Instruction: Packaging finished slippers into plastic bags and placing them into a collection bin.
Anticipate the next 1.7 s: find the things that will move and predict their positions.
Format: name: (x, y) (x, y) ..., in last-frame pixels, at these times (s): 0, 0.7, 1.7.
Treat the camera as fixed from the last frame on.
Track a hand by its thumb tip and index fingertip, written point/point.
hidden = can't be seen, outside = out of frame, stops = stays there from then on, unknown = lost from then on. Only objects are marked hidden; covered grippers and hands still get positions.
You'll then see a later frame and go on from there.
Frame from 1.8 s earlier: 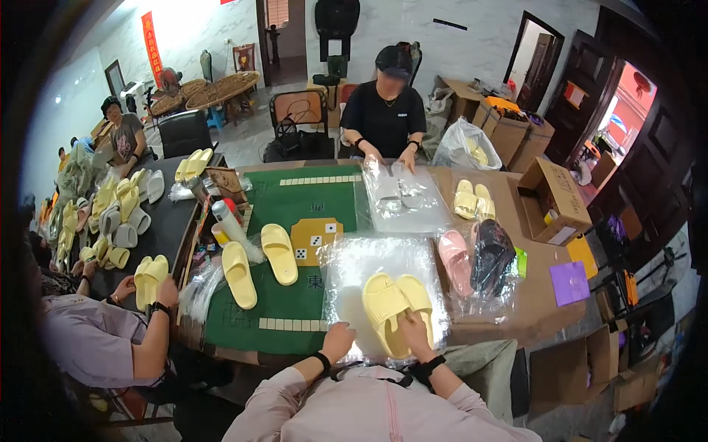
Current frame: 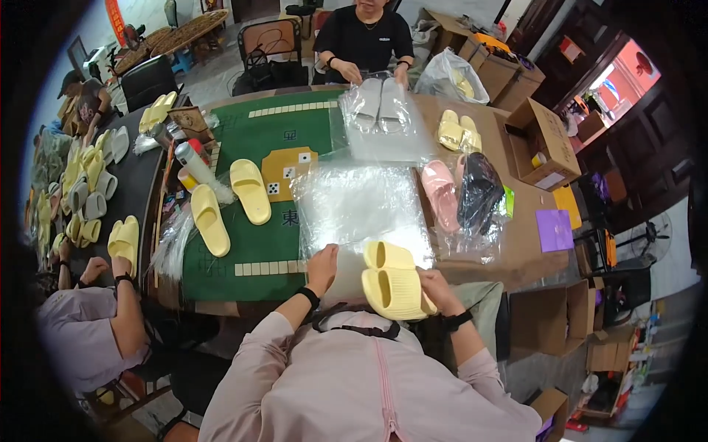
pair of yellow slippers: (395, 281) (403, 255) (389, 236)
clear plastic bag: (363, 230) (357, 225) (375, 239)
left hand: (336, 251)/(334, 251) (356, 259)/(365, 251) (397, 298)/(408, 294)
right hand: (416, 275)/(408, 276) (406, 259)/(404, 255) (381, 247)/(386, 228)

